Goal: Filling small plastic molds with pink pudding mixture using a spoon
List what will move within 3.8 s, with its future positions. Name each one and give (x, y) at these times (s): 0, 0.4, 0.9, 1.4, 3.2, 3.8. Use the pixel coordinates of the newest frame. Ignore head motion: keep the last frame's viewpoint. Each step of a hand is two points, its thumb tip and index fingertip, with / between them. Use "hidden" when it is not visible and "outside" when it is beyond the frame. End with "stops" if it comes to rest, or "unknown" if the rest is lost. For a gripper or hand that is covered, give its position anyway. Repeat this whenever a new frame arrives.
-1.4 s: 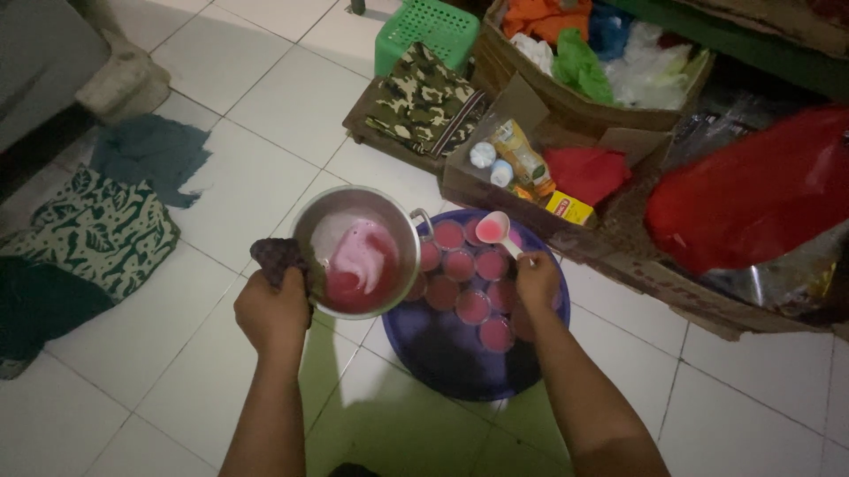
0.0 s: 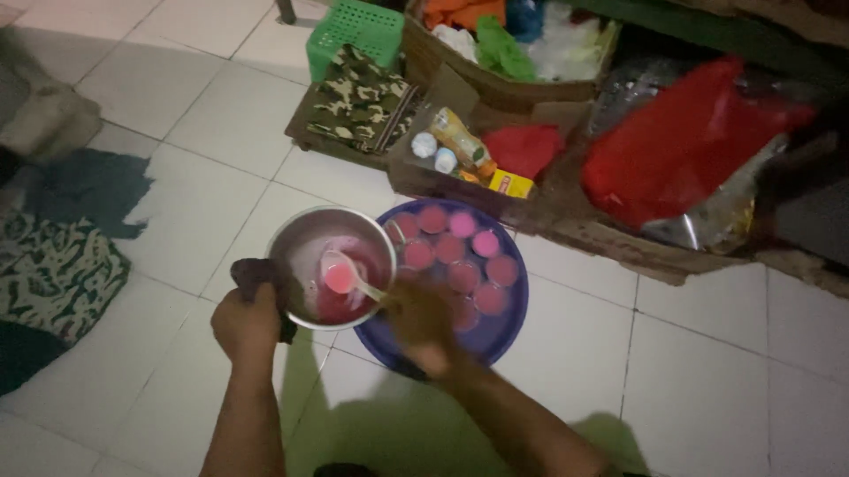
metal pot: (332, 268) (325, 263) (337, 262) (369, 278) hidden hidden
white plastic spoon: (352, 280) (347, 278) (377, 264) (430, 279) hidden hidden
right hand: (392, 300)/(390, 291) (390, 316)/(398, 315) (409, 296)/(422, 300) (512, 328)/(500, 306) unknown

